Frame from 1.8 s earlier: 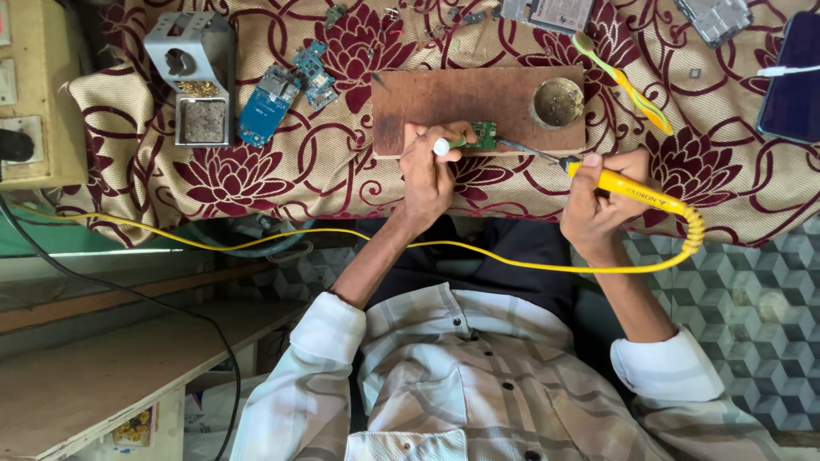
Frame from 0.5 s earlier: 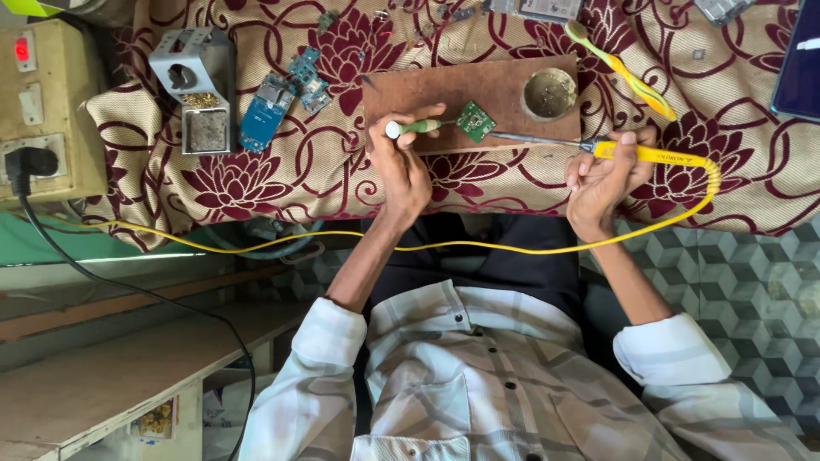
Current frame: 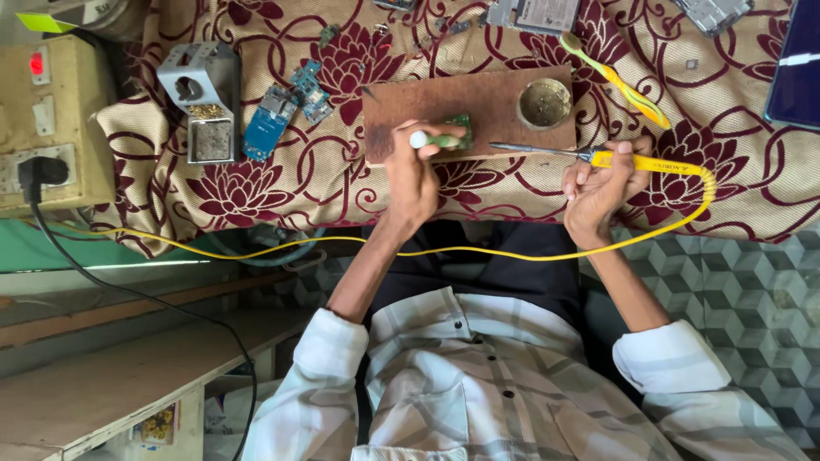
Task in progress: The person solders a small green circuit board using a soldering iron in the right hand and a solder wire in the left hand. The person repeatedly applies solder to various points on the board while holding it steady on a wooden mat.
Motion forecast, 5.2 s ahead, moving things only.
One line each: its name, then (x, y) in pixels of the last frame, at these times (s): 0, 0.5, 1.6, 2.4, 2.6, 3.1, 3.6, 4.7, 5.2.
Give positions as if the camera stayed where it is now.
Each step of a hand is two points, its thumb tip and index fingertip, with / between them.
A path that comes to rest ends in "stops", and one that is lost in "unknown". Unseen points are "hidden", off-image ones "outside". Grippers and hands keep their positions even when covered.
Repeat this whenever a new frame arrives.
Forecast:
green screwdriver with white cap: (442, 141) (438, 122) (427, 129) (427, 136) (428, 140) (420, 138) (425, 138) (426, 148) (427, 148)
small green circuit board: (456, 131) (476, 137) (475, 141) (470, 136) (471, 140) (464, 139) (473, 140) stops
left hand: (421, 137)/(431, 129) (421, 127)/(428, 118) (407, 130)/(418, 122) (409, 135)/(417, 127) (411, 135)/(418, 128) (403, 140)/(412, 131) (403, 139)/(417, 132) (412, 144)/(419, 138) (418, 146)/(423, 138)
right hand: (632, 147)/(617, 149) (633, 146)/(617, 150) (647, 145)/(629, 146) (632, 145)/(612, 147) (630, 141)/(613, 146) (618, 144)/(606, 150) (633, 145)/(613, 147) (613, 139)/(604, 149) (611, 135)/(611, 148)

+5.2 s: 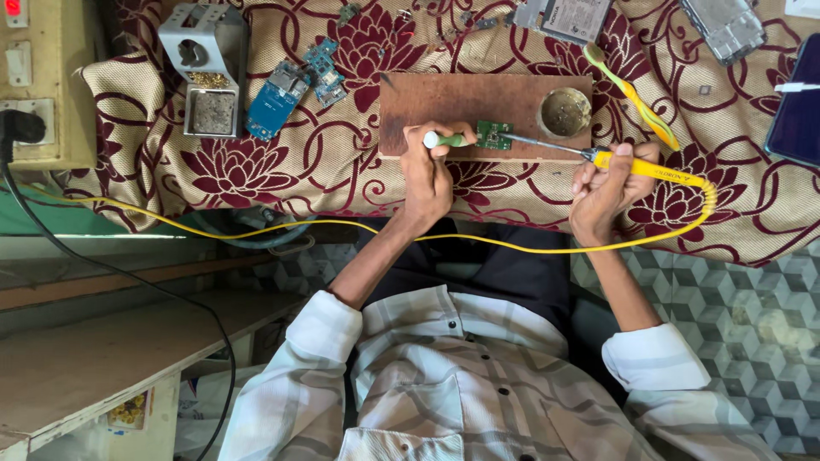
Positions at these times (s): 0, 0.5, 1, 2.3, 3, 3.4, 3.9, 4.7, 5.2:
yellow soldering iron: (615, 163) (616, 164) (609, 163) (604, 132) (597, 134) (664, 146) (655, 174) (636, 178) (633, 177)
green screwdriver with white cap: (451, 141) (451, 141) (454, 143) (456, 145) (458, 146) (458, 144) (460, 146) (454, 147) (481, 148)
left hand: (442, 139)/(447, 130) (439, 140)/(447, 131) (442, 141)/(450, 133) (443, 154)/(451, 135) (447, 146)/(454, 135) (449, 143)/(455, 136) (447, 145)/(455, 139) (435, 145)/(445, 138) (454, 154)/(471, 146)
right hand: (628, 147)/(625, 160) (627, 148)/(626, 161) (614, 144)/(620, 162) (586, 107)/(602, 144) (570, 110)/(587, 139) (673, 127)/(666, 145) (667, 155)/(660, 169) (662, 164)/(646, 161) (656, 166)/(638, 167)

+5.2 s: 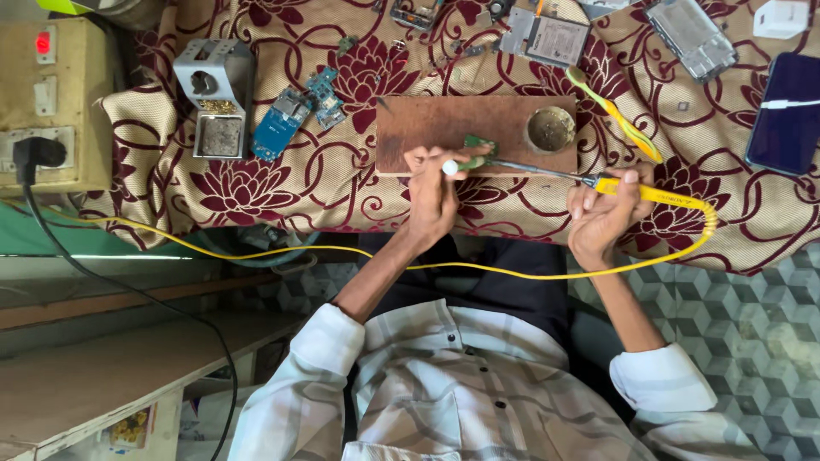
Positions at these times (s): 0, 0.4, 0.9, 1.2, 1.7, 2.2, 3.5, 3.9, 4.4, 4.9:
yellow soldering iron: (616, 188) (611, 187) (603, 183) (618, 179) (628, 181) (629, 185) (611, 178) (600, 177) (595, 177) (592, 175)
green screwdriver with white cap: (470, 164) (423, 155) (420, 162) (445, 168) (466, 169) (459, 130) (440, 156) (443, 160) (436, 155) (437, 159)
small green circuit board: (478, 149) (462, 143) (481, 146) (480, 154) (486, 153) (479, 148) (474, 152) (482, 153) (475, 151) (475, 151)
left hand: (446, 170)/(460, 161) (409, 157)/(414, 154) (405, 173)/(409, 164) (431, 165)/(435, 162) (447, 165)/(455, 160) (442, 130)/(448, 118) (425, 157)/(433, 148) (430, 160)/(438, 152) (421, 162)/(430, 150) (425, 168)/(430, 154)
right hand: (637, 177)/(621, 179) (631, 178)/(612, 180) (623, 174)/(605, 175) (643, 167)/(625, 165) (654, 171)/(633, 171) (654, 173)/(640, 170) (633, 168)/(612, 171) (616, 163)/(597, 169) (613, 163)/(594, 170) (605, 163)/(594, 171)

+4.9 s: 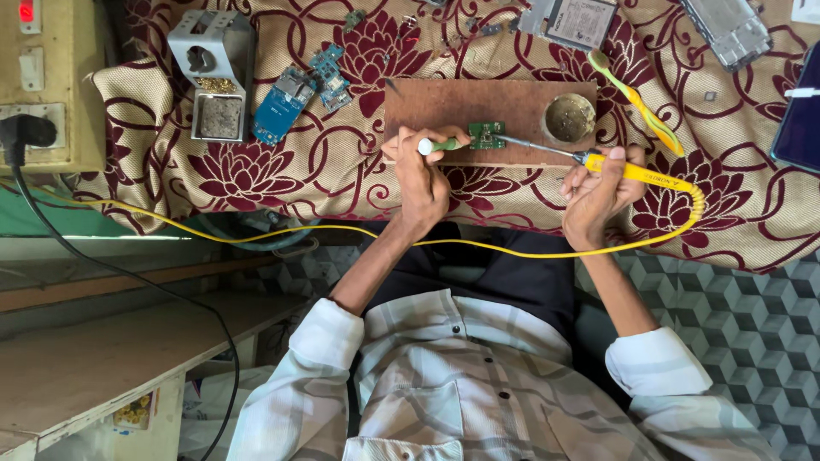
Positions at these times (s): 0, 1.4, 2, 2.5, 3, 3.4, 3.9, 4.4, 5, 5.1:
yellow soldering iron: (606, 165) (606, 138) (622, 164) (604, 169) (601, 170) (602, 171) (592, 157) (579, 128) (571, 102) (571, 104)
right hand: (621, 152)/(608, 160) (604, 109)/(604, 132) (645, 149)/(626, 156) (627, 158)/(607, 162) (617, 153)/(604, 165) (614, 151)/(609, 164) (591, 140)/(593, 158) (559, 112)/(574, 143) (546, 94)/(567, 120) (544, 94)/(567, 116)

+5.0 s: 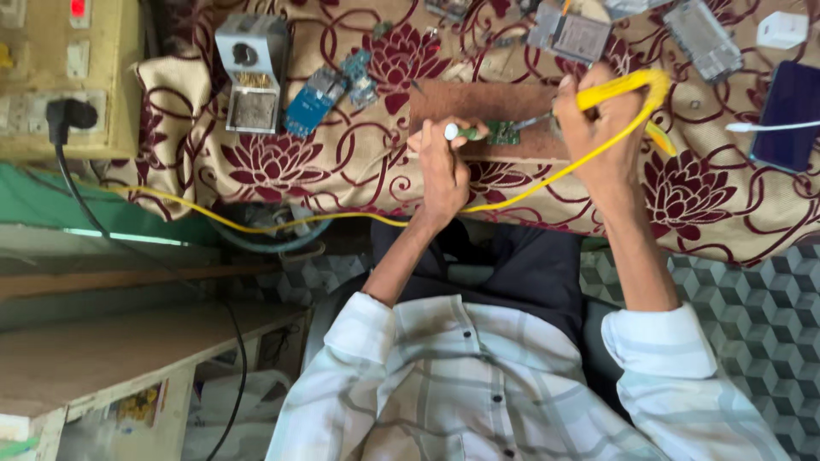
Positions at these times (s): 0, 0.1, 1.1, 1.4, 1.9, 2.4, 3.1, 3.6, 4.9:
yellow soldering iron: (587, 97) (588, 99) (594, 133) (608, 157) (610, 162) (595, 165) (601, 161) (599, 172) (591, 155)
green screwdriver with white cap: (468, 133) (469, 131) (472, 129) (467, 124) (465, 123) (469, 102) (460, 117) (464, 114) (456, 113)
left hand: (455, 146)/(466, 127) (454, 147)/(466, 126) (458, 136)/(469, 125) (455, 127)/(463, 120) (447, 126)/(456, 115) (451, 108)/(462, 90) (441, 120)/(446, 108) (447, 110)/(453, 101) (443, 118)/(444, 108)
right hand: (564, 91)/(583, 114) (564, 90)/(584, 109) (580, 111)/(587, 139) (608, 140)/(605, 159) (609, 145)/(606, 159) (596, 149)/(593, 169) (602, 147)/(601, 164) (601, 167)/(598, 159) (598, 156)/(589, 146)

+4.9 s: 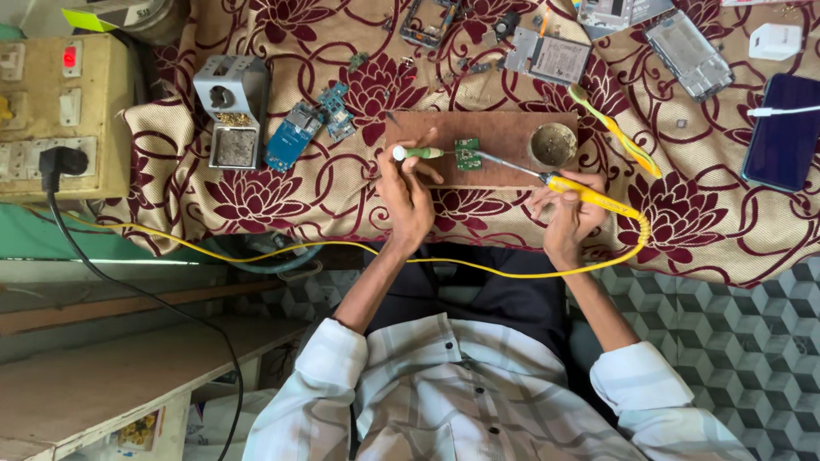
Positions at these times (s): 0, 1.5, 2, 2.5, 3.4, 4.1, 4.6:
yellow soldering iron: (566, 188) (572, 195) (578, 196) (584, 198) (577, 196) (558, 205) (658, 198)
right hand: (572, 191)/(566, 177) (585, 184)/(575, 189) (587, 186)/(577, 189) (600, 184)/(584, 187) (587, 186)/(581, 195) (554, 183)/(557, 202) (679, 184)/(671, 193)

